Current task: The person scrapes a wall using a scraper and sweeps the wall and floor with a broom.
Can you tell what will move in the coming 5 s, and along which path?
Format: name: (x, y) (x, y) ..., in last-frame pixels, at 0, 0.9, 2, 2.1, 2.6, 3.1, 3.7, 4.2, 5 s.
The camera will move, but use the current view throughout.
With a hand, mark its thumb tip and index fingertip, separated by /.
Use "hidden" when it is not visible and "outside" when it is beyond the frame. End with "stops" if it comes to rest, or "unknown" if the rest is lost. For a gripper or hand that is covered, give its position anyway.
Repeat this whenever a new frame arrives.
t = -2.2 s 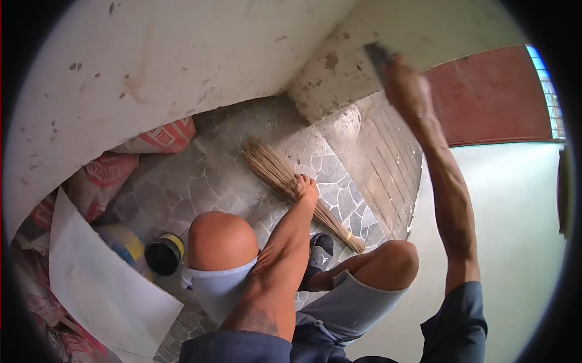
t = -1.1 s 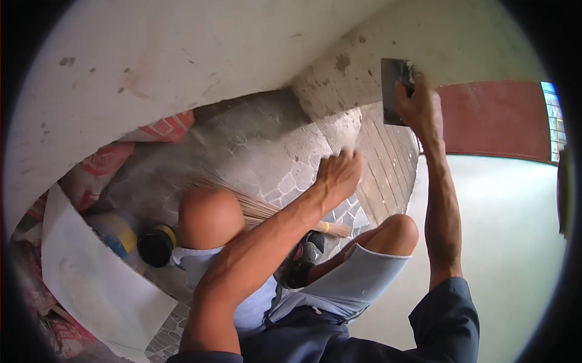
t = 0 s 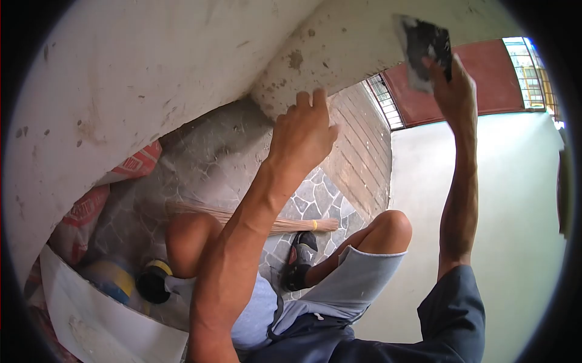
flat metal scraper: (425, 52) (344, 58) (318, 52) (333, 53) (324, 54) (333, 56) (319, 63) (331, 50) (325, 59)
left hand: (336, 124)/(319, 100) (325, 182)/(323, 178) (331, 194)/(326, 182) (320, 187)/(322, 183) (325, 184)/(325, 181) (332, 194)/(328, 180) (326, 188)/(325, 182) (327, 196)/(328, 186) (326, 196)/(326, 184)
right hand: (428, 61)/(430, 57) (351, 67)/(356, 66) (328, 59)/(328, 47) (340, 62)/(341, 51) (331, 60)/(336, 53) (334, 62)/(341, 57) (322, 68)/(329, 62) (331, 56)/(337, 52) (329, 65)/(334, 61)

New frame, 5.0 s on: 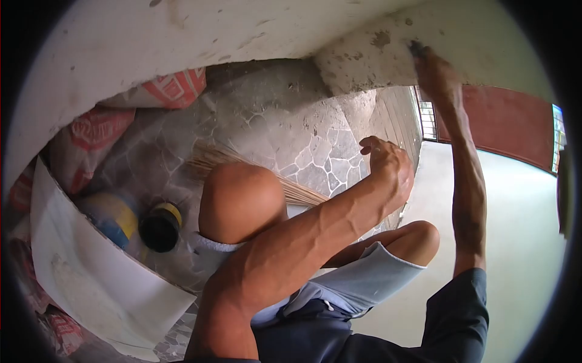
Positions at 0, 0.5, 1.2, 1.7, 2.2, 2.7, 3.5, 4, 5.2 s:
flat metal scraper: (416, 51) (406, 47) (414, 37) (401, 43) (406, 37) (404, 38) (388, 40) (375, 45) (403, 43)
left hand: (388, 181)/(389, 169) (388, 184)/(387, 172) (387, 183)/(386, 175) (385, 191)/(385, 181) (387, 194)/(385, 176) (386, 194)/(383, 175) (389, 199)/(386, 181) (380, 195)/(383, 186) (383, 185)/(378, 174)
right hand: (420, 58)/(424, 56) (411, 55)/(415, 45) (411, 41)/(424, 41) (409, 46)/(418, 45) (392, 43)/(396, 40) (398, 43)/(406, 43) (386, 50)/(390, 48) (377, 46)/(385, 45) (411, 40)/(413, 43)

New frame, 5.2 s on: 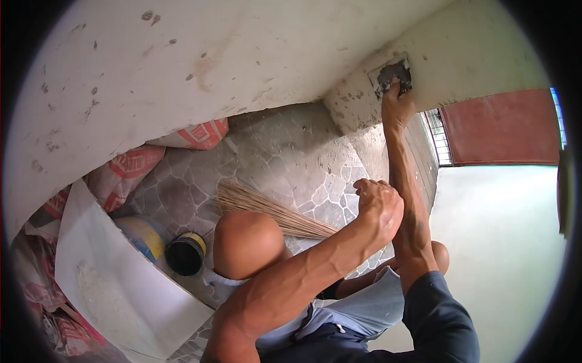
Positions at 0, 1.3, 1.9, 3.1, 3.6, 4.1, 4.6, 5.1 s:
flat metal scraper: (391, 77) (369, 89) (361, 97) (348, 98) (340, 109) (343, 118) (344, 134) (347, 131)
left hand: (385, 211)/(381, 201) (384, 215)/(379, 202) (387, 230)/(382, 210) (375, 223)/(369, 203) (379, 225)/(374, 205) (380, 231)/(374, 213) (377, 236)/(369, 226) (322, 239)/(321, 230)
right hand: (396, 73)/(401, 75) (368, 98)/(374, 94) (369, 104)/(373, 97) (347, 111)/(350, 103) (341, 115)/(344, 106) (343, 124)/(348, 118) (354, 144)/(354, 139) (353, 144)/(354, 141)

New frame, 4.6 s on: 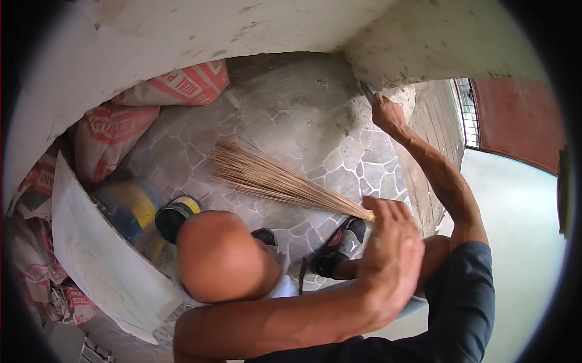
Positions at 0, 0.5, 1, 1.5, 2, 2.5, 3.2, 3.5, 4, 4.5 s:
flat metal scraper: (366, 92) (371, 89) (363, 93) (360, 76) (361, 64) (353, 67) (356, 67) (342, 76) (339, 63) (332, 61)
left hand: (392, 235)/(384, 217) (324, 220)/(325, 208) (298, 202)/(300, 195) (288, 190)/(290, 183) (286, 192)/(290, 182) (289, 192)/(291, 185) (288, 193)/(291, 184) (287, 191)/(290, 183) (288, 188)/(288, 184) (296, 183)/(292, 182)
right hand: (378, 105)/(377, 100) (376, 105)/(378, 102) (367, 100)/(372, 100) (366, 83)/(371, 80) (359, 76)/(367, 70) (353, 78)/(362, 69) (355, 78)/(358, 72) (350, 89)/(352, 83) (339, 65)/(341, 57) (341, 69)/(339, 66)

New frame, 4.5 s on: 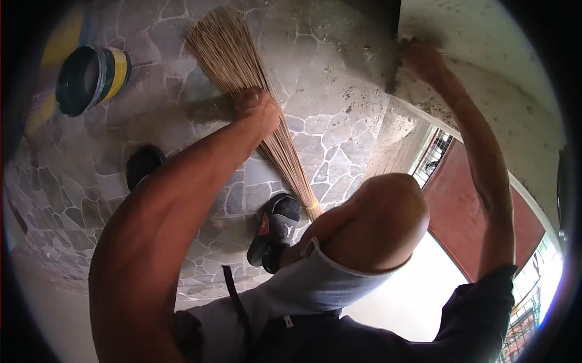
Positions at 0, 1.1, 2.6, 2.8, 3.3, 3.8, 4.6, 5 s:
flat metal scraper: (405, 47) (419, 71) (403, 44) (409, 56) (401, 63) (404, 58) (398, 65) (457, 81)
right hand: (406, 59)/(404, 56) (395, 82)/(396, 75) (407, 48)/(408, 44) (409, 55)/(412, 53) (399, 51)/(404, 50) (401, 45)/(407, 45) (398, 63)/(401, 59) (456, 77)/(458, 76)

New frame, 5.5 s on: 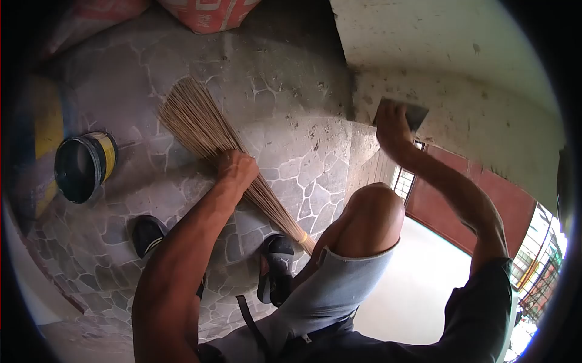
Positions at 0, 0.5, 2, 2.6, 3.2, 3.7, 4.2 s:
flat metal scraper: (403, 115) (394, 83) (351, 68) (347, 64) (349, 63) (424, 46) (428, 59)
left hand: (242, 166)/(242, 166) (242, 169)/(242, 169) (235, 174)/(241, 167) (238, 171)/(240, 169) (235, 175)/(241, 170) (233, 184)/(239, 174) (317, 340)/(327, 319)
right hand: (382, 127)/(385, 111) (375, 97)/(379, 90) (343, 64)/(342, 66) (345, 60)/(343, 59) (343, 59)/(338, 61) (398, 54)/(431, 65) (407, 51)/(422, 62)

